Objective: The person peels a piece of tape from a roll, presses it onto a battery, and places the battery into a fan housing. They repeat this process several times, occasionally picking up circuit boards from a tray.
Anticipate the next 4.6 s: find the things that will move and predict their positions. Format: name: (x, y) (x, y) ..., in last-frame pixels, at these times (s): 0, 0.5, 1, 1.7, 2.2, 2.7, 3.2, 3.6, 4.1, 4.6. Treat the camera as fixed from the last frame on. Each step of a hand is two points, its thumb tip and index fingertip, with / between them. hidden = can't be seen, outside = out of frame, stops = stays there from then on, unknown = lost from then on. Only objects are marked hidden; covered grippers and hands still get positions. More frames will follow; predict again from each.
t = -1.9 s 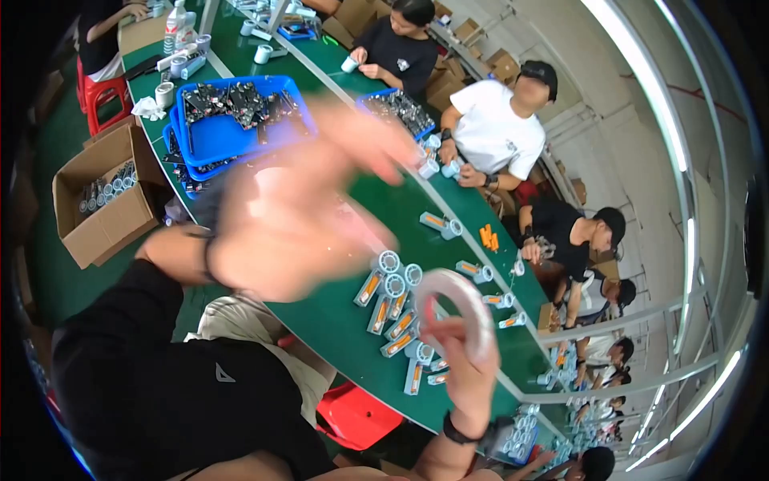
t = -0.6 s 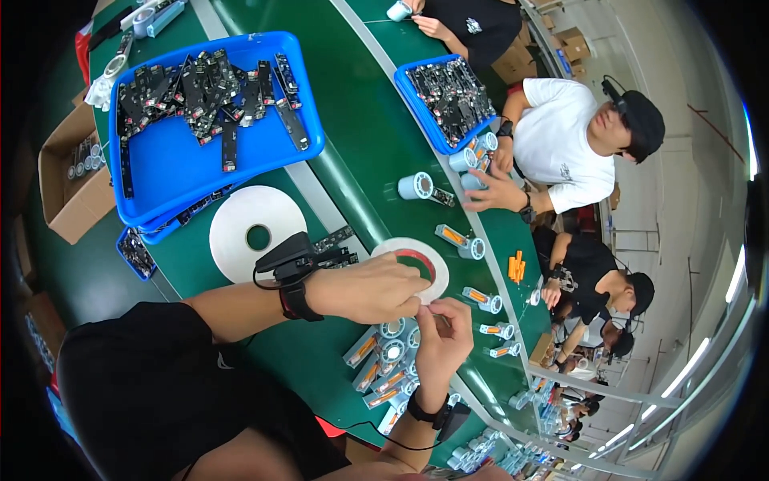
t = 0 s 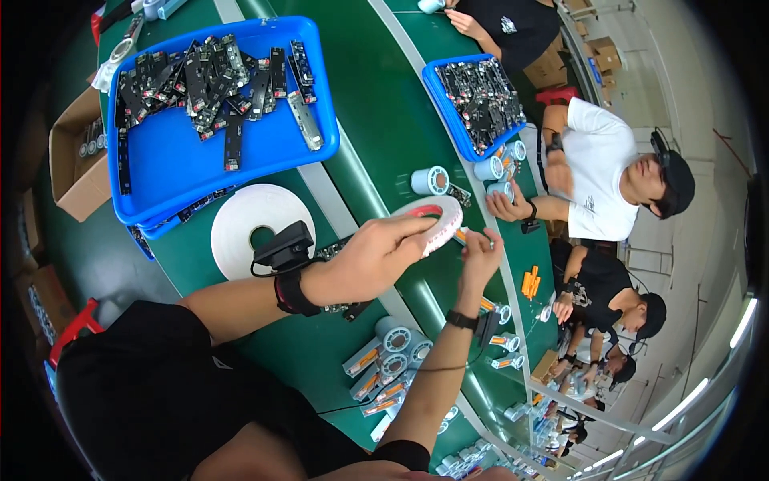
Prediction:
white tape roll with red core: (425, 225) (421, 226) (419, 230) (421, 263) (421, 236) (417, 231) (409, 269) (405, 290) (408, 304) (435, 282)
left hand: (418, 241)/(430, 233) (419, 244)/(437, 227) (429, 268)/(441, 237) (422, 298)/(443, 273) (430, 265)/(440, 236) (429, 263)/(438, 232) (428, 297)/(437, 278) (417, 326)/(427, 313) (430, 317)/(431, 318) (441, 292)/(447, 284)
right hand: (473, 232)/(486, 230) (459, 219)/(476, 214) (469, 262)/(491, 251) (425, 303)/(442, 307) (473, 263)/(484, 265) (477, 258)/(491, 259) (437, 309)/(447, 297) (418, 324)/(429, 319) (443, 328)/(467, 335) (477, 276)/(487, 273)

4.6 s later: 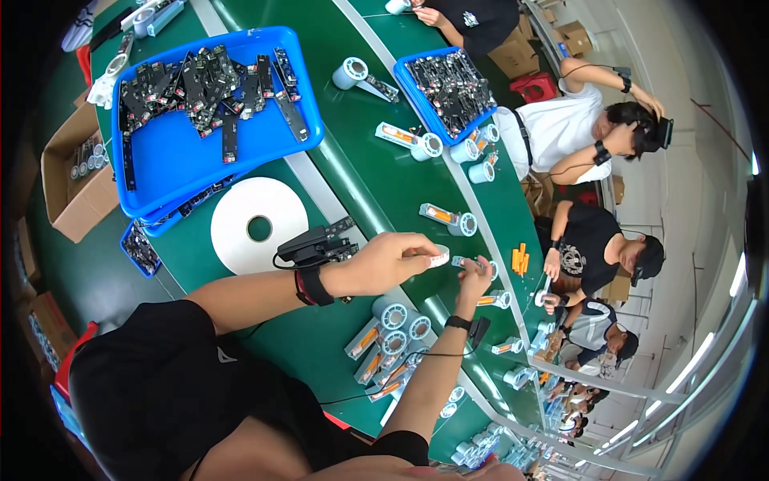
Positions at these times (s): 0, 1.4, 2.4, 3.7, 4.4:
light blue fan housing with orange battery: (494, 299) (494, 299) (494, 299) (494, 299) (466, 247)
left hand: (432, 263)/(438, 257) (430, 289)/(446, 277) (426, 278)/(437, 271) stops
right hand: (469, 260)/(478, 257) (430, 296)/(443, 284) (470, 271)/(482, 267) (458, 262)/(461, 255) (447, 258)/(455, 245)

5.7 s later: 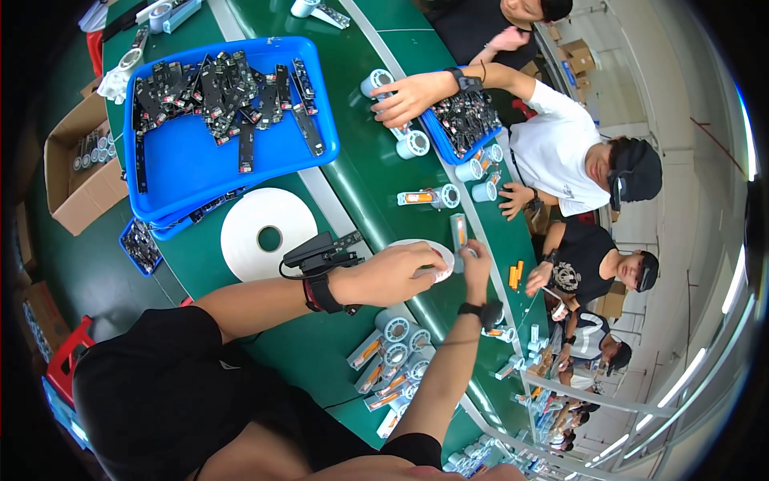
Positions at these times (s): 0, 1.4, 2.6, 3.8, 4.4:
white tape roll with red core: (421, 261) (436, 332) (452, 282) (454, 291) (453, 317)
light blue fan housing with orange battery: (460, 238) (408, 160) stops
left hand: (433, 279)/(443, 267) (443, 347)/(455, 342) (451, 292)/(464, 286) (450, 326)/(470, 318) (449, 324)/(466, 323)
right hand: (457, 251)/(466, 243) (438, 352)/(448, 354) (467, 281)/(479, 279) (449, 325)/(463, 323) (458, 330)/(486, 331)

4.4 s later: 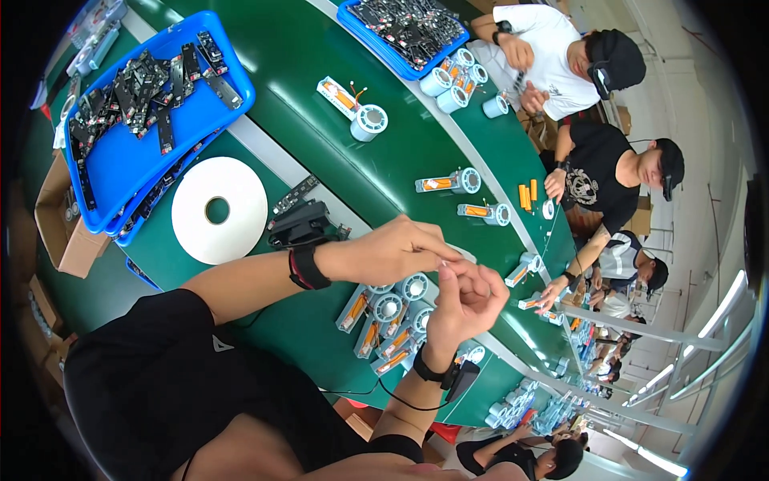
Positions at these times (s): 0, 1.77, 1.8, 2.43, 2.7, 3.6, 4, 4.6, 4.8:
white tape roll with red core: (440, 254) (449, 223) (450, 226) (456, 229) (467, 235) (437, 298) (394, 310) (343, 265) (341, 255)
left hand: (436, 263)/(460, 259) (448, 244)/(467, 225) (449, 246)/(468, 228) (454, 252)/(475, 227) (457, 263)/(481, 236) (441, 337)/(469, 307) (392, 344)/(418, 316) (350, 306)/(371, 284) (345, 297)/(361, 281)
right hand: (449, 270)/(485, 266) (489, 273)/(501, 273) (490, 279)/(502, 279) (482, 287)/(492, 278) (477, 293)/(491, 283) (446, 344)/(451, 342) (380, 354)/(386, 346) (366, 301)/(369, 292) (360, 294)/(364, 289)

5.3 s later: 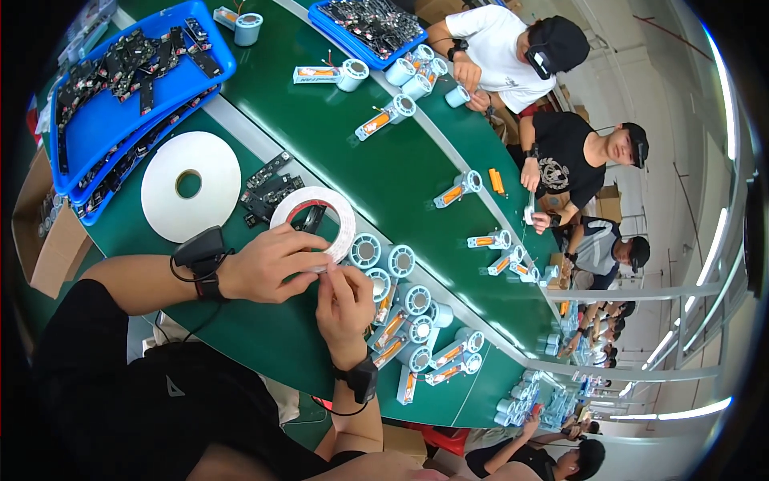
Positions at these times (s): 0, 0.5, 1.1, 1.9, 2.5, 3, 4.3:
white tape roll with red core: (312, 227) (310, 231) (307, 238) (332, 289) (319, 316) (325, 286) (356, 141)
left hand: (310, 279)/(325, 265) (303, 284)/(307, 274) (297, 283)/(305, 278) (312, 332)/(325, 330) (302, 363)/(306, 356) (320, 336)/(327, 325) (352, 144)/(354, 149)
right hand: (326, 277)/(333, 267) (321, 280)/(328, 275) (309, 289)/(324, 283) (271, 343)/(272, 339) (285, 322)/(288, 316) (247, 343)/(247, 333) (456, 163)/(453, 167)

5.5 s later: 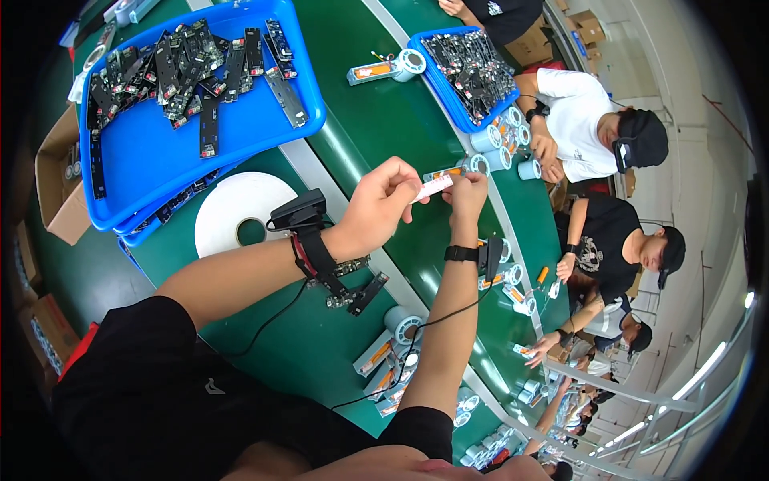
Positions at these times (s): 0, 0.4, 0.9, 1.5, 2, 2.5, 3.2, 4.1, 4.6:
white tape roll with red core: (427, 188) (412, 178) (410, 170) (403, 154) (412, 172) (416, 197) (408, 156) (408, 147) (408, 163)
light blue fan housing with orange battery: (460, 171) (460, 171) (460, 171) (450, 139) (424, 136) stops
left hand: (416, 183)/(417, 189) (414, 181)/(411, 181) (414, 174)/(409, 174) (412, 169)/(408, 165) (429, 204)/(432, 186) (425, 208)/(429, 201) (402, 156)/(412, 153) (403, 152)/(413, 145) (426, 192)/(435, 167)
right hand: (452, 168)/(460, 173) (453, 187)/(466, 178) (426, 173)/(433, 158) (434, 174)/(440, 164) (437, 214)/(442, 201) (425, 214)/(444, 207) (446, 176)/(459, 173) (452, 168)/(465, 166) (430, 203)/(434, 194)

